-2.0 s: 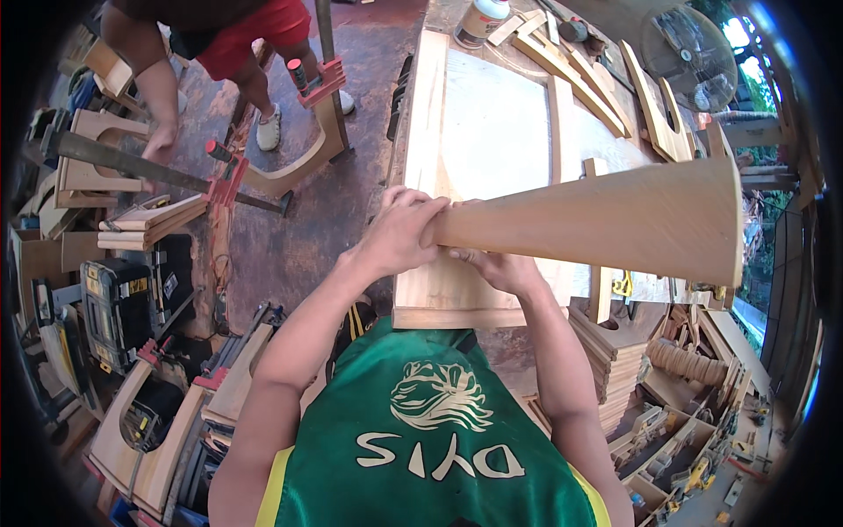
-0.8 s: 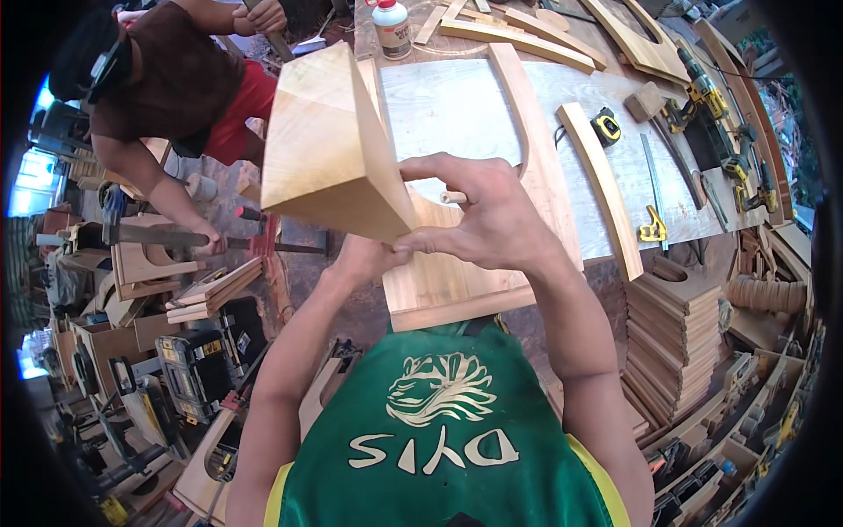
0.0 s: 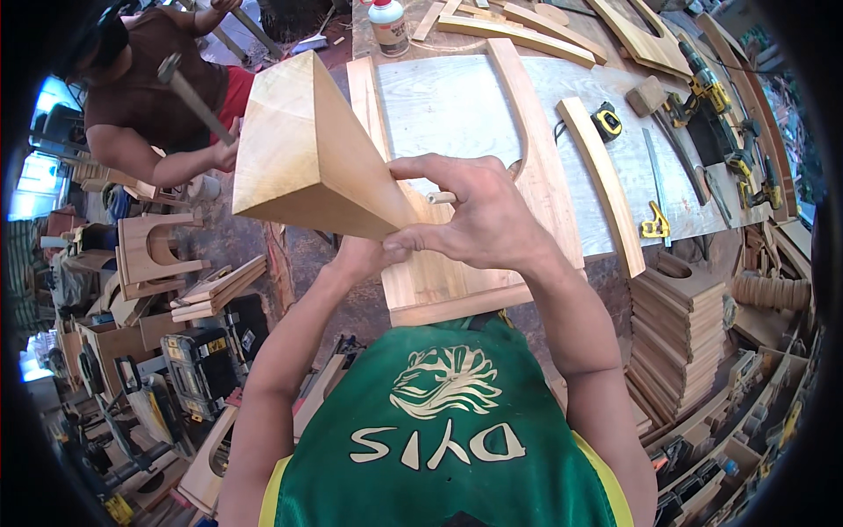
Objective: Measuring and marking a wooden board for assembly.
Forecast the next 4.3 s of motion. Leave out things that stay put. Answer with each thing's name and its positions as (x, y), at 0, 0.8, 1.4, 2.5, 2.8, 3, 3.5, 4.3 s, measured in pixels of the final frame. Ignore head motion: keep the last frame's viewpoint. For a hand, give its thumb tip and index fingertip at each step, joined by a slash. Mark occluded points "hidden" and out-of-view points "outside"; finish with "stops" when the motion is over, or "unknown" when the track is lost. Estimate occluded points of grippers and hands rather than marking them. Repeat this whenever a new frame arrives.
curved wooden rail: (329, 169) (337, 191) (326, 200) (326, 177) (344, 162) (345, 166) (361, 161) (457, 121)
wooden pencil: (444, 198) (477, 253) (440, 267) (471, 289) (449, 263) (460, 285) (457, 278) hidden
left hand: (405, 247)/(402, 228) (405, 246)/(405, 228) (408, 248)/(402, 235) (407, 248)/(403, 229) (408, 246)/(405, 228) (406, 243)/(404, 228) (407, 243)/(406, 230) (406, 246)/(399, 199)
right hand: (394, 244)/(393, 164) (458, 227)/(450, 227) (425, 242)/(426, 236) (448, 263)/(446, 257) (437, 241)/(436, 237) (441, 264)/(439, 259) (447, 265)/(442, 257) (400, 232)/(420, 180)

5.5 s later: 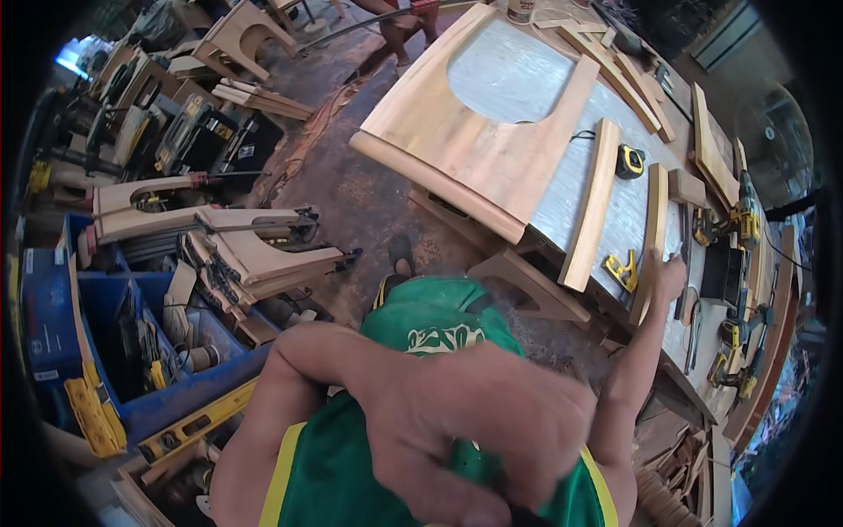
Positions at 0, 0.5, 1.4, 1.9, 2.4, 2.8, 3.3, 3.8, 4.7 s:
wooden pencil: hidden (581, 197) (579, 195) (581, 204) (576, 206) (574, 205) (461, 105) stops
left hand: (482, 526)/(494, 500) (417, 483)/(502, 449) (383, 179)/(372, 133) (381, 181)/(369, 135) (382, 180)/(370, 133) (378, 180)/(366, 134) (388, 178)/(373, 133) stops
right hand: (653, 243)/(669, 255) (623, 199)/(587, 187) (557, 172)/(559, 179) (556, 176)/(557, 182) (550, 183)/(553, 188) (545, 180)/(548, 184) (430, 99)/(436, 102) (431, 97)/(436, 102) (430, 106)/(437, 111)

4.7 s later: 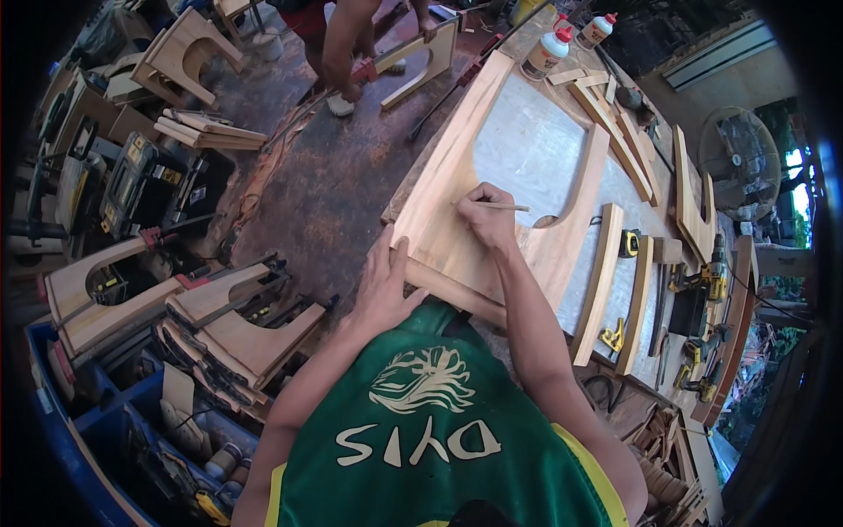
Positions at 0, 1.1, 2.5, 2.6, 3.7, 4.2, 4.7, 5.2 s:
curved wooden rail: (602, 285) (602, 285) (602, 285) (602, 285) (607, 286) (625, 299) stops
wooden panel with U-shaped cutout: (468, 250) (493, 250) (423, 290) (426, 282) (473, 265) stops
wooden pencil: (497, 206) (554, 378) hidden hidden hidden hidden (520, 396) (538, 366)
yellow and black tape measure: (630, 244) (630, 244) (630, 244) (630, 244) (649, 248) (669, 343) (482, 434) (532, 428)
left hand: (423, 287)/(402, 235) (470, 310)/(495, 293) (409, 333)/(398, 306) (416, 329)/(403, 302) (587, 346)/(580, 310) (615, 351)/(598, 298) (477, 420)/(441, 367) (521, 414)/(478, 365)
right hand: (460, 198)/(466, 204) (543, 367)/(522, 372) (520, 323)/(530, 296) (526, 320)/(532, 299) (646, 238)/(654, 227) (651, 340)/(676, 307) (508, 436)/(485, 398) (539, 405)/(537, 384)

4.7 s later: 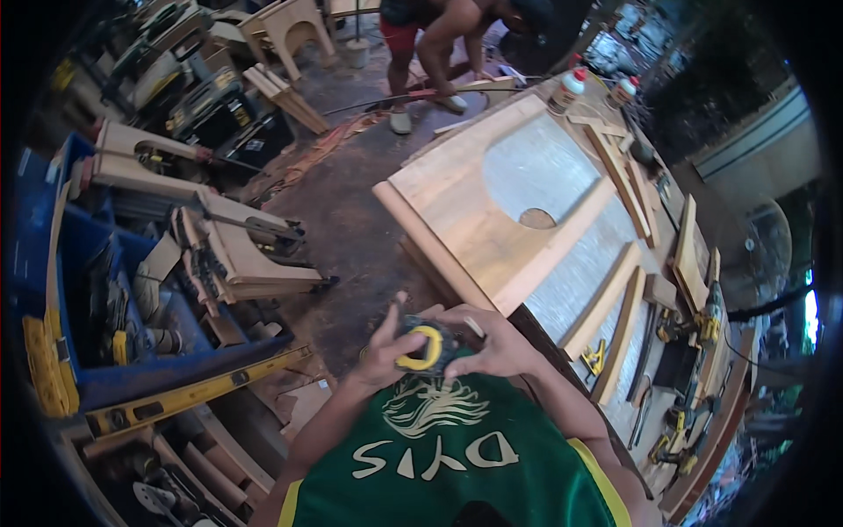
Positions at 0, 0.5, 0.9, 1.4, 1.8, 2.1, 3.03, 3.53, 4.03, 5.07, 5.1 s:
wooden pencil: (474, 327) (501, 314) (651, 190) (621, 178) (628, 168) (564, 228) (538, 258) (539, 259) (538, 259) (550, 278) (546, 274)
yellow and black tape measure: (421, 348) (476, 375) (450, 385) (449, 363) (451, 363) (454, 364) (455, 360) (456, 360) (456, 360) (364, 241) (358, 236)
left hand: (422, 336)/(407, 293) (470, 358)/(443, 306) (459, 361)/(461, 357) (463, 331)/(456, 341) (469, 331)/(468, 342) (474, 334)/(474, 345) (479, 333)/(479, 346) (479, 332)/(479, 345) (478, 332)/(478, 345) (391, 206)/(390, 222) (389, 207)/(389, 224)
right hand: (448, 372)/(438, 318) (493, 359)/(496, 339) (628, 193)/(631, 196) (610, 182)/(615, 188) (617, 170)/(619, 179) (554, 239)/(550, 245) (521, 282)/(529, 277) (520, 283)/(529, 278) (519, 282)/(527, 278) (509, 275)/(516, 277) (511, 273)/(518, 275)

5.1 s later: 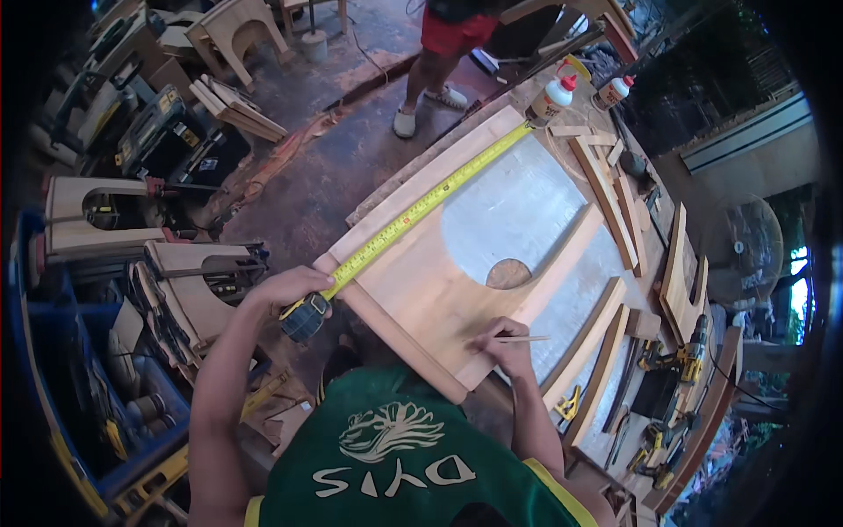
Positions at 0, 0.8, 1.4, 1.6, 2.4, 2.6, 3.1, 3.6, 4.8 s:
wooden pencil: (516, 339) (519, 337) (516, 330) (482, 254) (402, 193) (402, 193) (401, 195) (401, 197) (542, 408)
yellow and black tape measure: (304, 318) (314, 324) (315, 330) (311, 325) (301, 319) (301, 319) (300, 320) (301, 319) (379, 378)
left hand: (335, 276)/(339, 292) (339, 282)/(343, 297) (337, 288)/(343, 303) (335, 281)/(340, 297) (334, 280)/(339, 299) (334, 280)/(338, 299) (333, 282)/(338, 300) (333, 281)/(340, 299) (409, 355)/(420, 326)
right hand: (478, 338)/(485, 340) (487, 321)/(495, 330) (481, 321)/(490, 327) (443, 261)/(454, 259) (382, 223)/(387, 219) (381, 224)/(386, 220) (380, 225)/(387, 220) (380, 223)/(389, 218) (519, 391)/(524, 385)

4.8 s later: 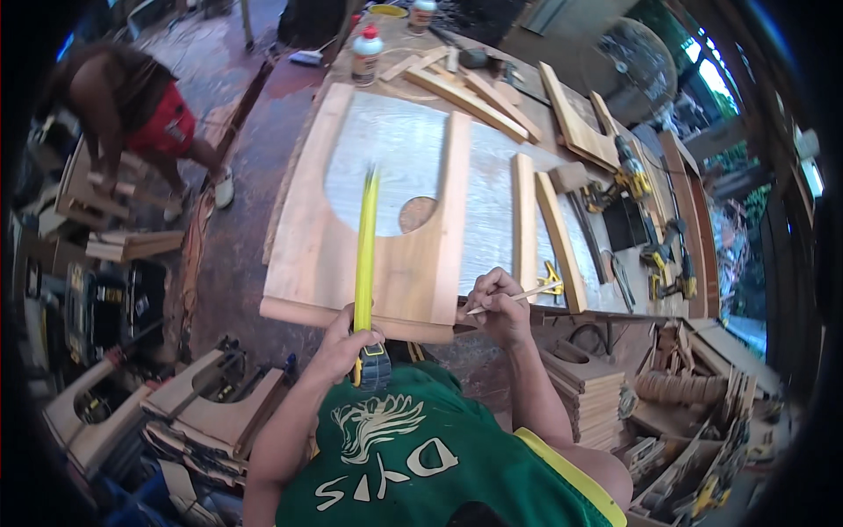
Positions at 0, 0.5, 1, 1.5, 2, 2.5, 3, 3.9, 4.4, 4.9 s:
curved wooden rail: (562, 237) (569, 244) (564, 246) (555, 230) (563, 234) (544, 246) (557, 228) stops
curved wooden rail: (524, 224) (524, 224) (524, 224) (524, 224) (524, 224) (524, 224) (524, 224) (525, 218) (468, 211) (355, 250)
wooden pencil: (514, 296) (573, 307) (574, 309) (583, 277) (590, 247) (586, 248) (582, 250) hidden hidden (427, 275)
yellow and black tape measure: (371, 368) (483, 271) (503, 246) stops
left hand: (377, 331)/(371, 304) (488, 238)/(462, 224) (621, 331)/(611, 312) outside outside (491, 522)/(508, 488) (335, 412)/(335, 402) (329, 342)/(322, 335) (258, 269)/(248, 256) (276, 247)/(266, 223)
right hand: (484, 296)/(484, 289) (568, 311)/(564, 307) (561, 312)/(562, 307) (559, 268)/(573, 259) (570, 261)/(576, 258) (566, 288)/(540, 288) (556, 263)/(568, 257) (512, 279)/(529, 269) (508, 281)/(508, 255) (441, 281)/(437, 255)

